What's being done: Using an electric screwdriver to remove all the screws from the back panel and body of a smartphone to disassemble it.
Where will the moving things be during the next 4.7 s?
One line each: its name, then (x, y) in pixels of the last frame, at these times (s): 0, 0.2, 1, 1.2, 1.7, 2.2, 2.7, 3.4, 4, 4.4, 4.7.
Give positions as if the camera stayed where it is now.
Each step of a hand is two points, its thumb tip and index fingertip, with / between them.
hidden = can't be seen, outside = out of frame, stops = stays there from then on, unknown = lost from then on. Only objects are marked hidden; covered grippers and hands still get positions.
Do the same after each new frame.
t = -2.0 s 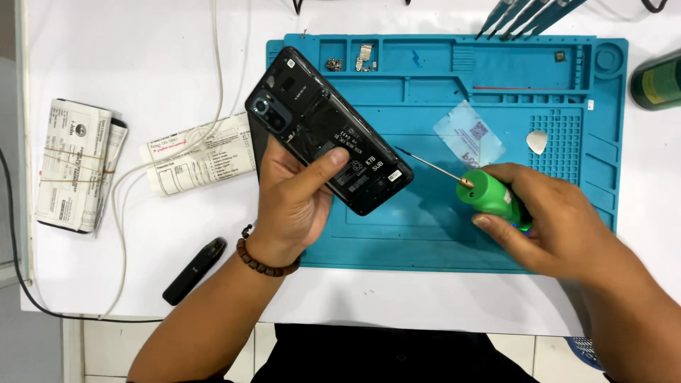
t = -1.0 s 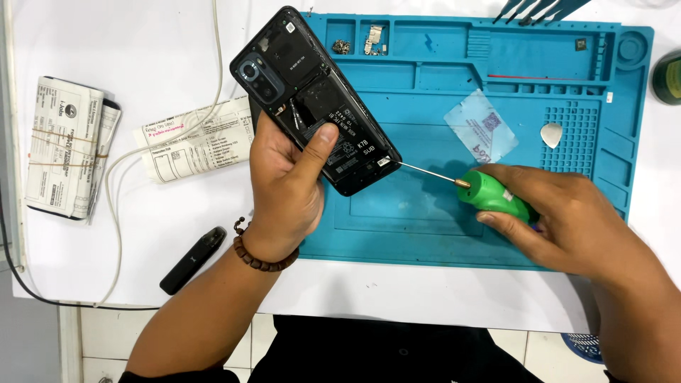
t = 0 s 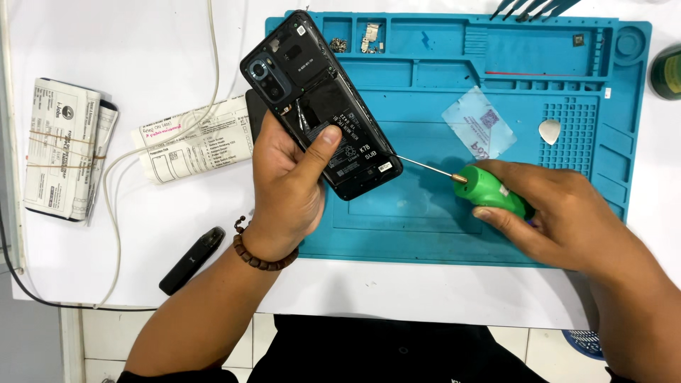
black smartphone with exposed battery: (321, 105) (326, 108) (325, 111) (327, 112) (330, 115) (335, 119) (342, 123) (347, 127) (353, 132) (358, 136) (361, 137)
green electric screwdriver: (485, 189) (485, 189) (478, 189) (477, 188) (474, 189) (472, 188) (470, 186) stops
left hand: (334, 127)/(316, 86) (338, 131)/(319, 86) (337, 138)/(316, 95) (340, 136)/(318, 93) (344, 141)/(322, 97) (350, 147)/(326, 99) (356, 150)/(334, 105) (360, 153)/(339, 110) (365, 158)/(346, 113) (369, 161)/(353, 114) (371, 163)/(354, 116)
right hand: (482, 219)/(475, 167) (481, 217)/(474, 165) (474, 217)/(471, 166) (472, 214)/(468, 167) (469, 217)/(464, 169) (467, 215)/(462, 169) (467, 214)/(464, 164) (466, 211)/(465, 164) stops

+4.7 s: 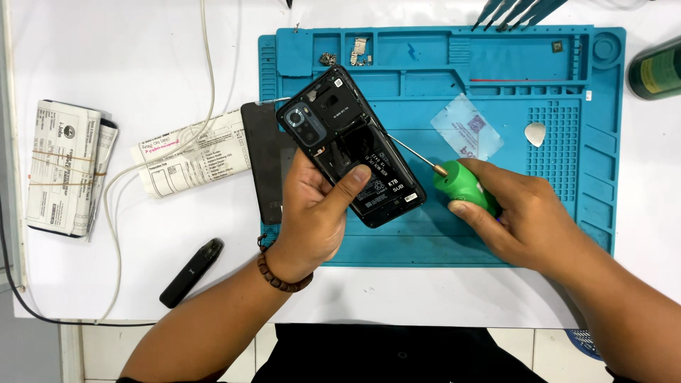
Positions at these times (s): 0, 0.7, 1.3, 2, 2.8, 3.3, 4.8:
black smartphone with exposed battery: (351, 146) (358, 151) (366, 157) (362, 156) (356, 158) (354, 159) (357, 165)
left hand: (362, 170)/(345, 126) (370, 175)/(354, 131) (377, 182)/(364, 137) (371, 175)/(361, 131) (365, 166)/(359, 132) (362, 162)/(356, 129) (365, 168)/(359, 136)

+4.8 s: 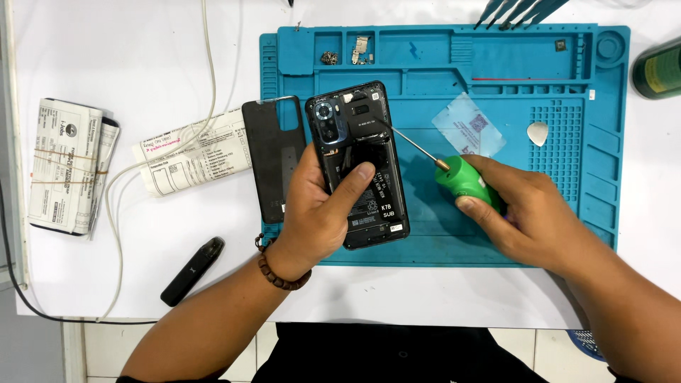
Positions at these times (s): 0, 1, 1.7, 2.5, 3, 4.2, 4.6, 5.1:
black smartphone with exposed battery: (358, 165) (362, 168) (365, 172) (370, 175) (371, 179) (357, 183) stops
green electric screwdriver: (464, 182) (465, 176) (462, 178) (460, 178) (469, 173) (496, 175) stops
left hand: (366, 168)/(360, 136) (370, 173)/(366, 137) (374, 179)/(368, 140) (379, 181)/(374, 145) (381, 184)/(381, 146) (363, 192)/(371, 171) stops
right hand: (463, 204)/(457, 160) (462, 198)/(454, 160) (460, 198)/(451, 163) (458, 200)/(450, 162) (468, 194)/(462, 156) (490, 199)/(488, 152) stops

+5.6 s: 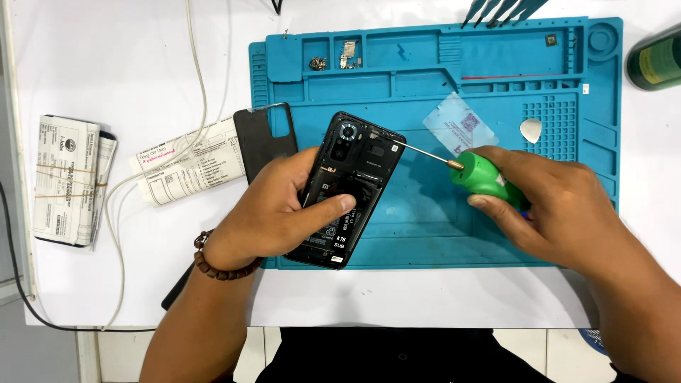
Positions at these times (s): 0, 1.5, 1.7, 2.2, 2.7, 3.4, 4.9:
black smartphone with exposed battery: (346, 189) (359, 190) (364, 189) (351, 182) (350, 192) (360, 202) (412, 138)
green electric screwdriver: (482, 178) (480, 178) (481, 176) (488, 173) (480, 180) (476, 183) (531, 167)
left hand: (352, 199)/(355, 185) (366, 198)/(367, 174) (369, 198)/(372, 172) (354, 192)/(356, 169) (356, 202)/(358, 190) (369, 213)/(374, 199) (304, 159)/(352, 136)
right hand: (478, 202)/(472, 155) (476, 203)/(472, 155) (476, 201)/(477, 151) (483, 198)/(484, 147) (478, 205)/(472, 155) (472, 208)/(468, 160) (484, 181)/(505, 147)

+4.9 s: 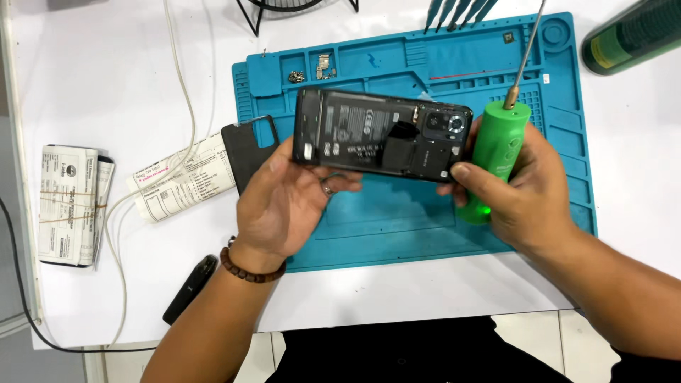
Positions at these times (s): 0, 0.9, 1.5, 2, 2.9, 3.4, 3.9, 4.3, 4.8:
black smartphone with exposed battery: (382, 134) (286, 137) (264, 131) (266, 132) (283, 136) (287, 138) (292, 142) (301, 146) (307, 149)
green electric screwdriver: (496, 152) (444, 182) (449, 181) (449, 180) (444, 180) (441, 181) stops
left hand: (281, 160)/(326, 136) (311, 164)/(294, 126) (293, 156)/(272, 124) (294, 156)/(276, 128) (308, 162)/(296, 135) (311, 165)/(299, 138) (317, 168)/(308, 139) (324, 172)/(315, 143) (331, 176)/(323, 149)
right hand: (455, 169)/(472, 136) (442, 204)/(428, 167) (450, 205)/(433, 160) (450, 207)/(432, 158) (445, 205)/(430, 158) (439, 206)/(425, 162) stops

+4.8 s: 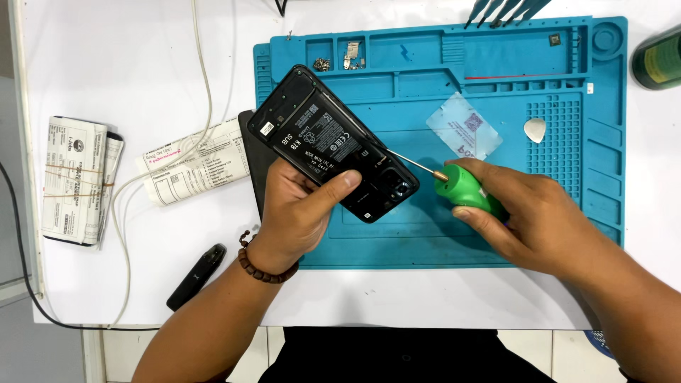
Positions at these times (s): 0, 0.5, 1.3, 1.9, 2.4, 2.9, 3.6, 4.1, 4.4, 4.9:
black smartphone with exposed battery: (333, 144) (342, 149) (352, 156) (359, 161) (362, 165) (366, 168) (373, 173) (376, 177) stops
left hand: (356, 175)/(350, 145) (364, 181)/(360, 153) (372, 188)/(372, 163) (378, 194)/(380, 175) (381, 198)/(383, 177) (385, 202)/(387, 179) (390, 206)/(395, 177) (391, 210)/(396, 179) (393, 212)/(395, 183) (391, 210)/(396, 189)
right hand: (461, 214)/(451, 166) (461, 214)/(449, 167) (461, 212)/(451, 165) (462, 212)/(454, 163) (461, 210)/(454, 163) (462, 208)/(454, 161) (465, 206)/(455, 159) stops

